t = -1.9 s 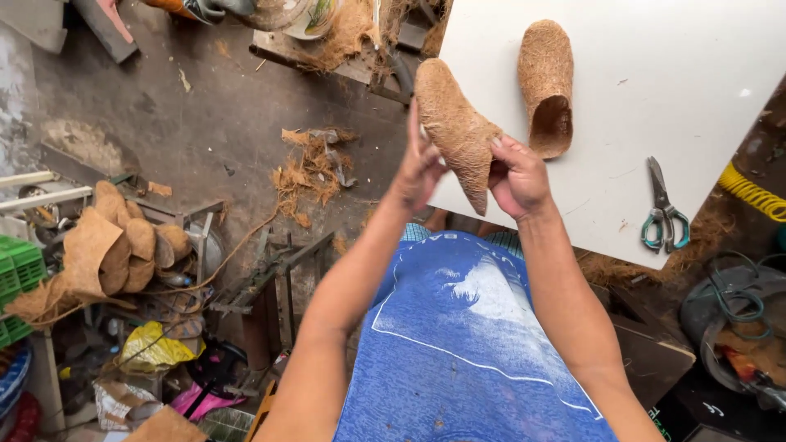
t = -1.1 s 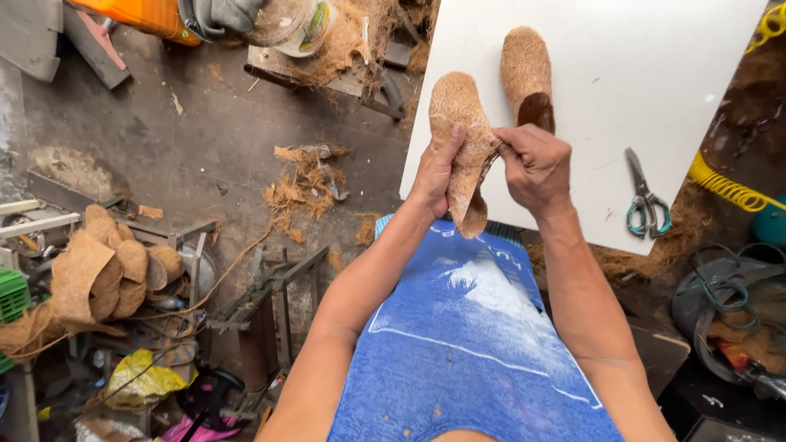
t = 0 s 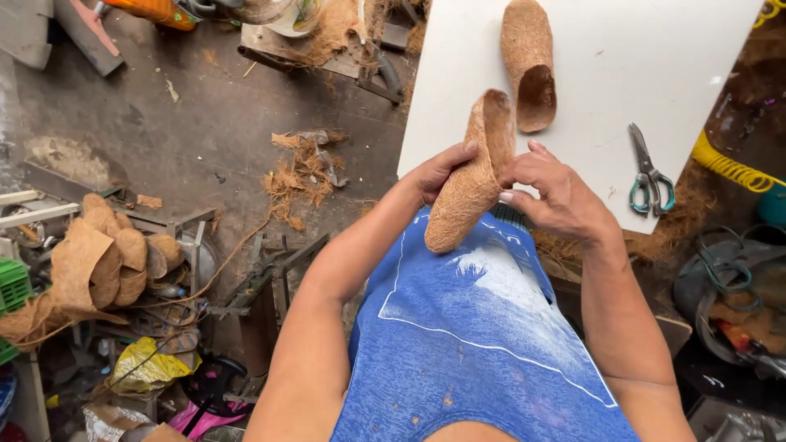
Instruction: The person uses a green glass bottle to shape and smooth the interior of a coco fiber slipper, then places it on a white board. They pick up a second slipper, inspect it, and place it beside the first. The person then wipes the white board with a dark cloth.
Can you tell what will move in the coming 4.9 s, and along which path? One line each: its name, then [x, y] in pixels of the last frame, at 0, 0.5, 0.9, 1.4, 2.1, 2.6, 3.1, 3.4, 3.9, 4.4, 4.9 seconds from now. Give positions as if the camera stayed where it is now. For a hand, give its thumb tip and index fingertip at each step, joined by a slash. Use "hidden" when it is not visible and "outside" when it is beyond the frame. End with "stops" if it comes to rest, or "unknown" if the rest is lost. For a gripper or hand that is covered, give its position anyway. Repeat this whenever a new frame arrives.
coco fiber slipper: [473, 172] [476, 172] [473, 162] [471, 148] [465, 155] [463, 171] [451, 122] [460, 142] [457, 86] [465, 77] [462, 84]
coco fiber slipper: [528, 64] [528, 64] [528, 64] [528, 64] [528, 64] [528, 64] [528, 64] [528, 64] [532, 65] [513, 69] [508, 70]
left hand: [478, 147]/[500, 153] [475, 145]/[493, 139] [466, 135]/[488, 127] [458, 140]/[467, 107] [452, 145]/[459, 115] [465, 153]/[461, 135] [427, 125]/[423, 97] [381, 147]/[420, 130] [451, 127]/[438, 115] [457, 123]/[447, 105] [452, 129]/[444, 112]
right hand: [498, 197]/[499, 188] [497, 193]/[510, 192] [483, 189]/[501, 188] [543, 140]/[521, 176] [516, 169]/[517, 149] [485, 196]/[491, 178] [498, 150]/[495, 147] [510, 133]/[513, 96] [543, 120]/[547, 98] [538, 122]/[533, 101] [521, 129]/[521, 103]

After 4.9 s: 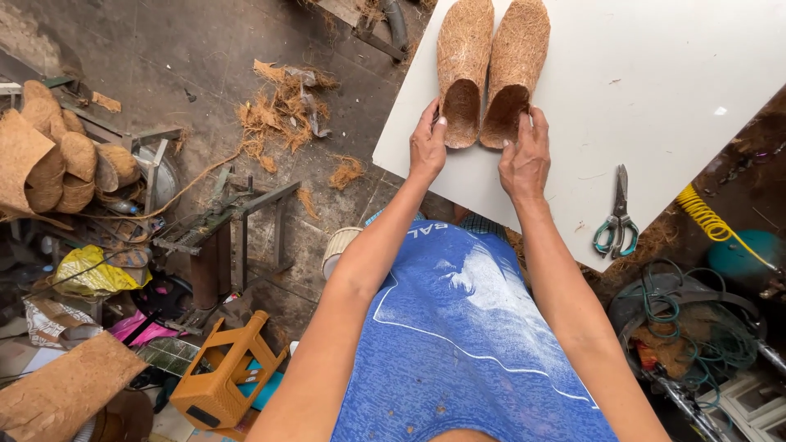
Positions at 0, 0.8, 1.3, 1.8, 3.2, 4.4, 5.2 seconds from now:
coco fiber slipper: [464, 70] [464, 59] [466, 47] [463, 56] stops
teal-handled scissors: [618, 217] [618, 217] [618, 217] [618, 217] [576, 210] [525, 208] [525, 208]
dark gray cloth: hidden hidden hidden outside [656, 247] hidden [753, 36]
left hand: [441, 121]/[437, 98] [492, 128]/[465, 97] [489, 118]/[471, 88] outside [577, 221]/[599, 208] [595, 146]/[606, 113] [624, 125]/[635, 83]
right hand: [511, 142]/[519, 114] [518, 164]/[528, 149] [525, 169]/[531, 152] [528, 122]/[530, 109] [664, 271]/[678, 269] unknown

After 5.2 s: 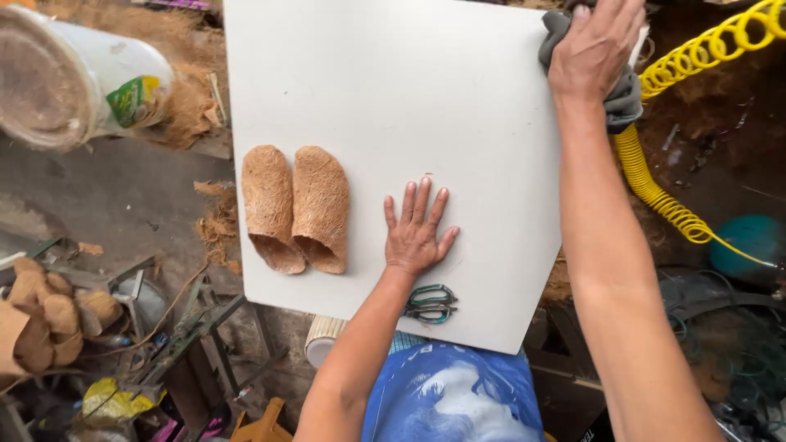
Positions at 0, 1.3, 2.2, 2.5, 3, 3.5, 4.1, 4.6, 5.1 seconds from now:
dark gray cloth: [594, 74] hidden [624, 67] [519, 50] [587, 102] [568, 101] [332, 6] [547, 96] [542, 126]
left hand: [456, 227]/[443, 190] [449, 225]/[436, 191] [444, 222]/[421, 186] [446, 221]/[423, 184] [447, 222]/[424, 185] [449, 193]/[410, 168] [450, 181]/[396, 161] [447, 182]/[394, 160] [451, 181]/[400, 160]

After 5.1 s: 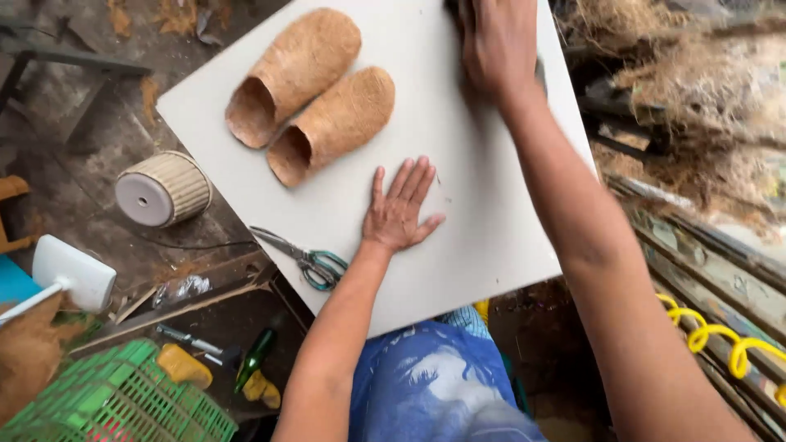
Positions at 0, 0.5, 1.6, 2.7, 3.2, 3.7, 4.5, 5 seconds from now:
dark gray cloth: [508, 241] [484, 258] [560, 230] [475, 58] [468, 257] [425, 233] [478, 328] [569, 382]
left hand: [442, 219]/[433, 170] [438, 216]/[429, 172] [429, 210]/[422, 171] [427, 205]/[411, 169] [398, 196]/[392, 174] [394, 199]/[388, 179] [382, 212]/[372, 195] [335, 269]/[300, 255]

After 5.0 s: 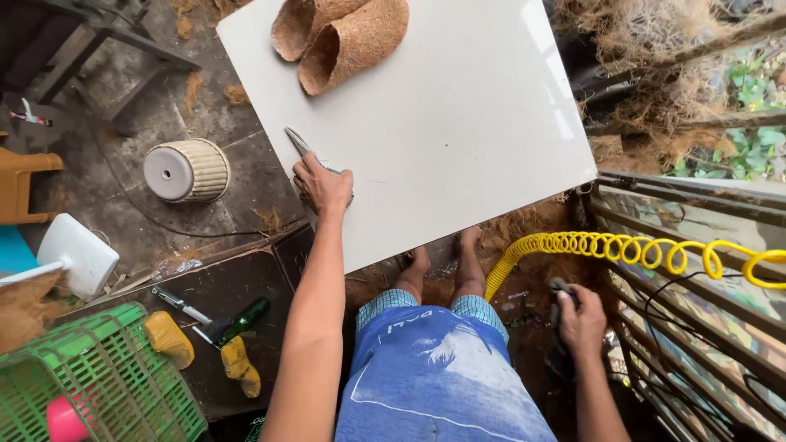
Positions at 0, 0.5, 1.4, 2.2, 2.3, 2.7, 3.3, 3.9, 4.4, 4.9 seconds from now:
teal-handled scissors: [312, 160] [483, 102] [496, 122] stops
dark gray cloth: [560, 317] [559, 287] [444, 73] [374, 166] [352, 192] [402, 88] [337, 181] [318, 244] [345, 194] hidden
left hand: [344, 177]/[316, 158] [500, 124]/[483, 95] [279, 168]/[259, 150] [287, 105]/[266, 82] [284, 102]/[265, 80] [293, 111]/[269, 86] [292, 114]/[267, 89] stops
right hand: [562, 294]/[569, 286] [562, 257]/[567, 246] [440, 47]/[447, 46] [386, 167]/[373, 156] [357, 194]/[350, 187] [409, 70]/[406, 64] [341, 179]/[332, 164] [329, 242]/[330, 233] [356, 189]/[352, 180] unknown

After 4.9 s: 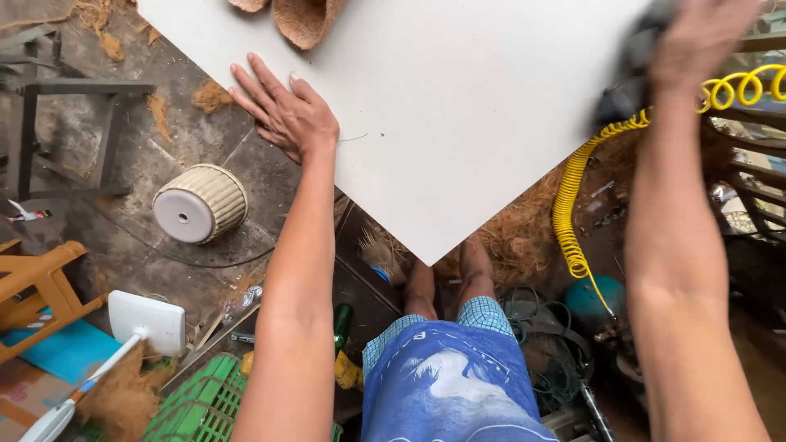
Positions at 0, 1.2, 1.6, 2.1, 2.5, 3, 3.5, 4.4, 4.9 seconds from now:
coco fiber slipper: [248, 5] [248, 5] [248, 5] [248, 5] outside outside [591, 6] stops
coco fiber slipper: [307, 20] [307, 20] [307, 20] [307, 20] outside [629, 70] [604, 79] stops
dark gray cloth: hidden [477, 46] [419, 231] [429, 162] [429, 160] [420, 134] [432, 156] outside [313, 46]
left hand: [289, 79]/[246, 61] [283, 82]/[244, 62] [281, 76]/[243, 57] [280, 78]/[237, 57] outside [554, 54]/[579, 46] [370, 120]/[339, 94] [259, 84]/[216, 59] outside

